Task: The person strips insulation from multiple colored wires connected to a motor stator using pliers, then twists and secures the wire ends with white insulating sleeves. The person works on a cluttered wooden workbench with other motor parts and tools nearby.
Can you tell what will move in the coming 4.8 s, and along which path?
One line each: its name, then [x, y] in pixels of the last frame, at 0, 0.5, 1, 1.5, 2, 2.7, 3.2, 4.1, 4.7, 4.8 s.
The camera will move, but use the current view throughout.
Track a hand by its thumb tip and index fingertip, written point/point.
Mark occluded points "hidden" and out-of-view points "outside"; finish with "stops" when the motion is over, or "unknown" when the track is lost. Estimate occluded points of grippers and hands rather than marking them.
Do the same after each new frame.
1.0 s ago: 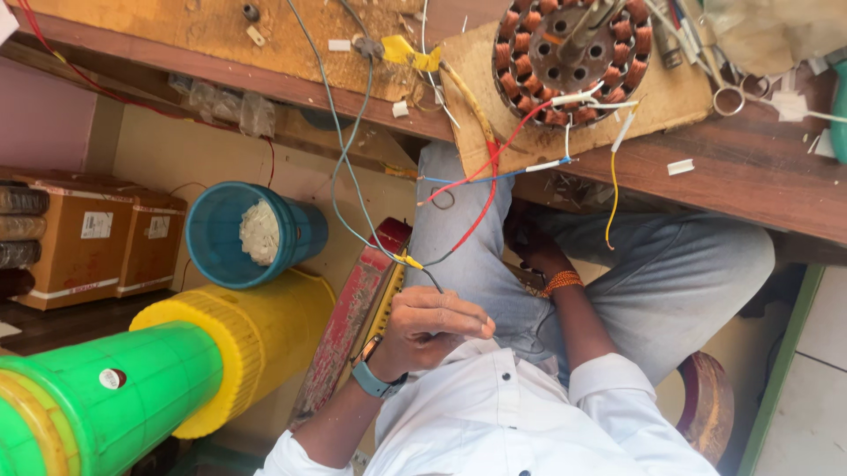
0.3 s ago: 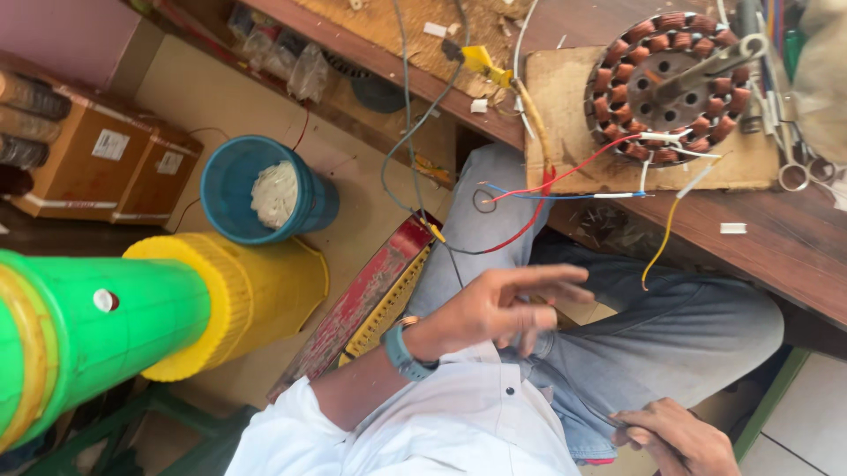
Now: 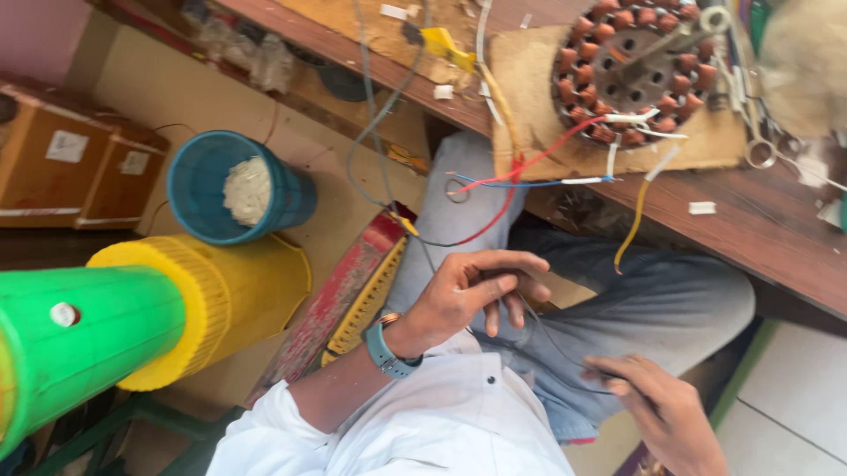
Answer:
black lead wire: [556, 346] [646, 314] [622, 292] [559, 262] [561, 274] [565, 259] [563, 254] [570, 247] [547, 244] [557, 357]
yellow stator wire: [638, 214] [638, 214] [623, 215] [599, 217] [602, 227] [621, 220] [625, 218] [633, 197] [544, 227] [531, 222]
left hand: [512, 281]/[541, 267] [561, 292]/[590, 263] [559, 262]/[560, 255] [552, 279]/[544, 264] [551, 279]/[555, 248] [540, 275]/[554, 247] [552, 257]/[548, 245] [557, 237]/[547, 254] [531, 245]/[528, 234] [522, 253]/[519, 226]
right hand: [613, 381]/[599, 360] [636, 318]/[647, 302] [614, 300]/[620, 284] [562, 274]/[571, 259] [570, 286]/[571, 265] [563, 258]/[570, 251] [561, 257]/[570, 251] [569, 232]/[578, 233] [442, 77]/[445, 31] [459, 70]/[447, 29]

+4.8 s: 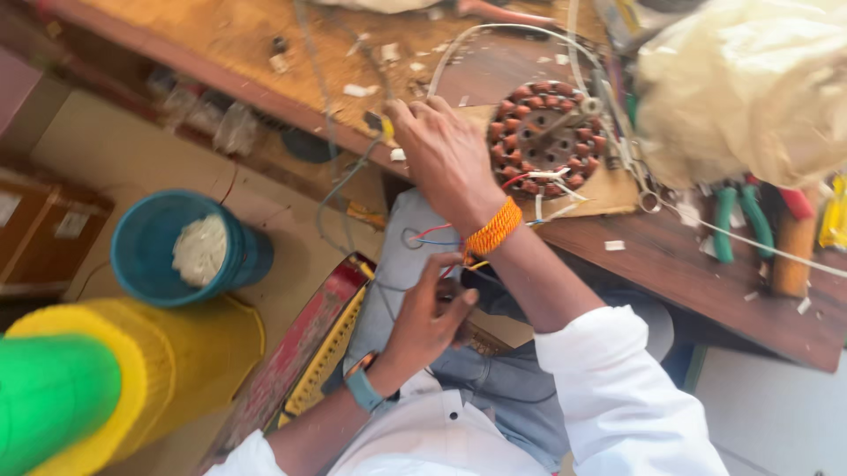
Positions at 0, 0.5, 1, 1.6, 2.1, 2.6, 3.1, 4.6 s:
black lead wire: [510, 383] [573, 358] [573, 358] [573, 358] [573, 358] [573, 358] [573, 358] hidden
yellow stator wire: [479, 264] [535, 260] [535, 260] [535, 260] hidden hidden hidden hidden
yellow-taped test probe: [388, 126] [676, 242] [660, 260] [666, 248] [668, 235] [628, 207] [605, 221] [604, 209]
left hand: [473, 294]/[469, 270] [523, 226]/[523, 214] [536, 213]/[544, 195] [542, 259]/[531, 237] [541, 207]/[564, 190] [576, 188]/[576, 175] [561, 202]/[565, 185] [578, 196]/[564, 190]
right hand: [411, 139]/[399, 107] [686, 253]/[674, 213] [675, 265]/[660, 244] [676, 247]/[661, 237] [677, 232]/[663, 219] [620, 200]/[612, 199] [604, 213]/[593, 214] [601, 208]/[593, 213]

